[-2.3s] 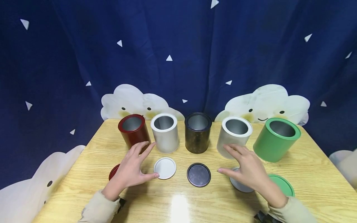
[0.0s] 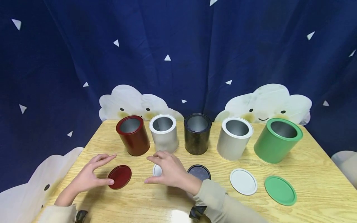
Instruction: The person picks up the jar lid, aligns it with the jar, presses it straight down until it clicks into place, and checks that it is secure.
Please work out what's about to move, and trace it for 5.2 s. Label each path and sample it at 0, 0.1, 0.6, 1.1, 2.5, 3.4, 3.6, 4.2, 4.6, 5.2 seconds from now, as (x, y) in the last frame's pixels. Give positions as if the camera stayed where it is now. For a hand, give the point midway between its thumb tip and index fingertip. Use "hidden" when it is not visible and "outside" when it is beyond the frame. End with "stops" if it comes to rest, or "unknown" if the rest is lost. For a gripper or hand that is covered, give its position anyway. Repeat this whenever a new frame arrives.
dark red round lid: (120, 177) (120, 177) (120, 177) (120, 177) (120, 177) (121, 174) (121, 173) (120, 171) (120, 170) (119, 167)
left hand: (117, 168) (117, 169) (113, 170) (113, 172) (115, 178) (117, 177) (117, 176) (116, 174) (115, 173) (115, 170)
right hand: (148, 170) (146, 170) (138, 171) (134, 172) (130, 177) (128, 176) (127, 176) (127, 172) (127, 170) (127, 167)

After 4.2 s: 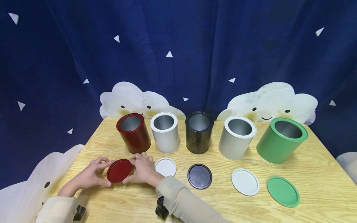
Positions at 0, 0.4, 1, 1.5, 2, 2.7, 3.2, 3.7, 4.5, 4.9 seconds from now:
dark red round lid: (119, 171) (119, 170) (119, 167) (119, 164) (118, 160) (119, 154) (119, 148) (121, 140) (124, 127) (126, 124)
left hand: (116, 173) (116, 172) (116, 168) (115, 165) (115, 161) (114, 156) (114, 150) (116, 142) (120, 130) (122, 126)
right hand: (127, 170) (127, 168) (128, 165) (128, 163) (128, 160) (129, 153) (129, 147) (131, 139) (134, 127) (135, 124)

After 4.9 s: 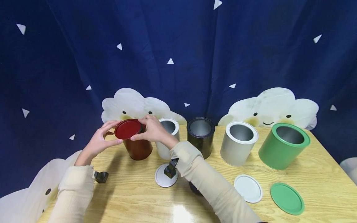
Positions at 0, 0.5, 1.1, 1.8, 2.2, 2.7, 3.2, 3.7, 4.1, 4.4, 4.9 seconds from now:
right hand: (137, 129) (139, 125) (138, 125) (139, 128) (139, 127) (140, 127) (139, 127) (138, 126) (142, 122) (147, 122) (152, 126)

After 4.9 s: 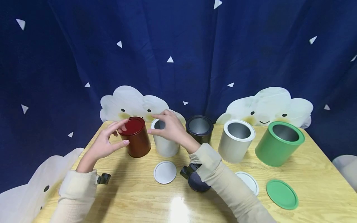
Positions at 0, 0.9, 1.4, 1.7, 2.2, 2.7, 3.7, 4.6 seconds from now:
left hand: (129, 132) (147, 148) (154, 157) (157, 161) (161, 166) (162, 167) (161, 171) (162, 171)
right hand: (152, 124) (165, 138) (171, 149) (173, 156) (174, 166) (173, 169) stops

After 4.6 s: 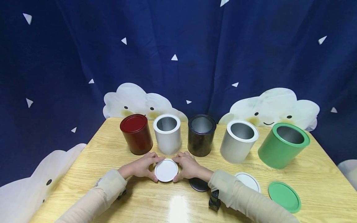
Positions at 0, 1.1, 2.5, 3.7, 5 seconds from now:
small white round lid: (166, 170) (167, 166) (166, 157) (166, 141) (166, 122)
left hand: (163, 169) (163, 165) (161, 156) (160, 142) (160, 123)
right hand: (174, 169) (175, 166) (175, 157) (175, 141) (174, 122)

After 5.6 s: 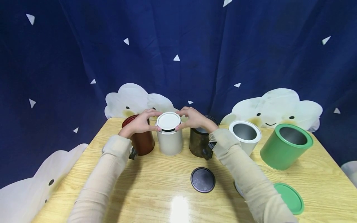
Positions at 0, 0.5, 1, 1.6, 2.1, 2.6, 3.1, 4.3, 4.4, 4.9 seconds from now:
left hand: (163, 122) (164, 123) (164, 123) (164, 123) (164, 123) (165, 123) (163, 124) (168, 123) (169, 124) (172, 127)
right hand: (177, 121) (178, 122) (178, 123) (177, 123) (177, 122) (177, 123) (178, 124) (186, 120) (188, 120) (196, 123)

